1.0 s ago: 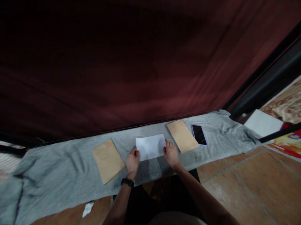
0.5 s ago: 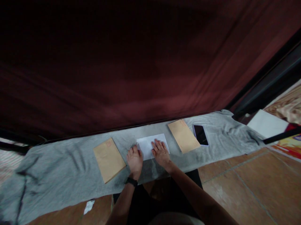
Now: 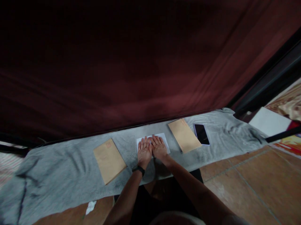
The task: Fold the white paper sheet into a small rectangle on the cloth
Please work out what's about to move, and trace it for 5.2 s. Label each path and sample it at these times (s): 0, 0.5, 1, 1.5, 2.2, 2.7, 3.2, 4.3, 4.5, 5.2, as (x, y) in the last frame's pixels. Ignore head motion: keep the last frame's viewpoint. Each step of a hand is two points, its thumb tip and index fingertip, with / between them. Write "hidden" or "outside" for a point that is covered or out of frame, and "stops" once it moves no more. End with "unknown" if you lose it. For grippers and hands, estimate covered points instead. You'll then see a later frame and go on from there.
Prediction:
left hand: (150, 146)/(149, 139) (145, 148)/(140, 141) (152, 153)/(151, 144) (145, 158)/(142, 148) (145, 158)/(142, 148) (144, 158)/(141, 149) (137, 158)/(134, 150) (159, 165)/(157, 156) (158, 165)/(156, 155) (149, 161)/(144, 154)
right hand: (152, 146)/(150, 139) (160, 145)/(162, 137) (157, 150)/(156, 142) (162, 148)/(163, 140) (161, 141)/(162, 134) (157, 139)/(157, 135) unknown

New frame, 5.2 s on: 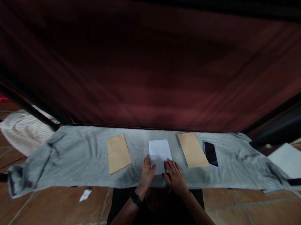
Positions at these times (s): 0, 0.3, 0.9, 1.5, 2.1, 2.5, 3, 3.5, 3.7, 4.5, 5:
white paper sheet: (160, 156) (160, 157) (156, 160) (154, 161) (154, 157) (150, 158) (151, 158) (152, 159) stops
left hand: (154, 164)/(150, 155) (153, 167)/(149, 158) (145, 170)/(147, 163) (143, 170)/(149, 166) (146, 154)/(145, 153) (142, 157)/(141, 150) (149, 157)/(148, 148) (145, 151)/(141, 143) (146, 149)/(145, 143) (143, 174)/(151, 170) (159, 160)/(161, 152)
right hand: (166, 174)/(166, 163) (166, 176)/(165, 164) (171, 176)/(162, 166) (167, 172)/(160, 167) (166, 148)/(164, 150) (153, 156)/(152, 149) (155, 160)/(154, 151) (161, 149)/(162, 143) (159, 148)/(159, 145) (168, 170)/(160, 165) (164, 177)/(158, 168)

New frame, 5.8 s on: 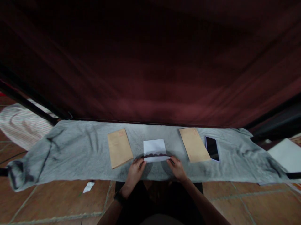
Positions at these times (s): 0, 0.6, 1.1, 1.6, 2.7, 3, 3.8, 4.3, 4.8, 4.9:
left hand: (145, 161)/(147, 162) (144, 152)/(144, 152) (144, 148)/(143, 147) (145, 148)/(144, 147) (148, 152)/(147, 144) (148, 158)/(151, 151) (145, 147)/(147, 149) (147, 153)/(148, 146) (153, 160)/(149, 150) (152, 160)/(149, 150)
right hand: (167, 160)/(165, 158) (165, 150)/(165, 147) (164, 146)/(164, 143) (154, 151)/(154, 143) (154, 157)/(155, 148) (158, 157)/(158, 148) (165, 144)/(163, 141) (153, 158)/(152, 150) (159, 159)/(158, 150) (161, 159)/(160, 149)

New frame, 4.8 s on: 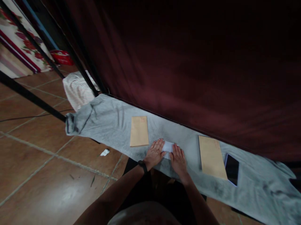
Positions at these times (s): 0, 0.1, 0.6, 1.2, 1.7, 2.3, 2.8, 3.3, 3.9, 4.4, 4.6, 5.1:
white paper sheet: (167, 151) (168, 151) (169, 151) (177, 140) (174, 146) (170, 147) (167, 148) stops
left hand: (166, 153)/(165, 143) (165, 153)/(164, 143) (166, 154)/(165, 143) (164, 143)/(165, 143) (176, 159)/(176, 149) (160, 144)/(162, 147) (157, 144)/(157, 140) (174, 152)/(173, 143) (164, 148)/(164, 139) (164, 149)/(163, 140) (165, 150)/(164, 140) (167, 155)/(169, 146)
right hand: (171, 155)/(173, 146) (173, 155)/(175, 147) (176, 147)/(172, 144) (187, 143)/(186, 139) (176, 148)/(174, 145) (178, 145)/(177, 139) (169, 152)/(170, 145) (169, 154)/(169, 144) (176, 155)/(178, 146) (168, 151)/(170, 143) (172, 152)/(174, 144) (172, 153)/(174, 145)

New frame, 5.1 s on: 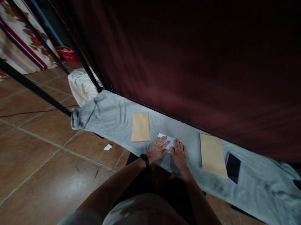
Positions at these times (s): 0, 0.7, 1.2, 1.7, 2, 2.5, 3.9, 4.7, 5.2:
left hand: (167, 151)/(170, 142) (164, 153)/(167, 143) (172, 156)/(173, 144) (169, 147)/(172, 139) (166, 147)/(166, 138) (164, 147)/(164, 138) (163, 154)/(169, 149) (170, 150)/(172, 141) (167, 147)/(168, 138)
right hand: (173, 149)/(175, 141) (176, 141)/(174, 138) (180, 153)/(175, 151) (172, 148)/(171, 140) (176, 149)/(178, 142) (177, 145)/(175, 138) (177, 147)/(174, 144) (175, 147)/(173, 141) (174, 157)/(176, 148)

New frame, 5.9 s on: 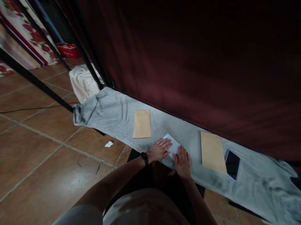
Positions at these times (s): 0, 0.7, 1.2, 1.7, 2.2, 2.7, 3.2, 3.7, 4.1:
left hand: (169, 154)/(172, 146) (164, 150)/(169, 149) (170, 138)/(171, 138) (165, 135)/(169, 133) (172, 148)/(172, 139) (168, 145)/(168, 136) (168, 160)/(173, 151) unknown
right hand: (175, 157)/(179, 148) (175, 157)/(180, 148) (183, 149)/(180, 150) (178, 147)/(180, 140) (172, 149)/(172, 140) (176, 153)/(181, 145) (176, 154)/(181, 145) (178, 158)/(181, 149) (171, 156)/(172, 147)

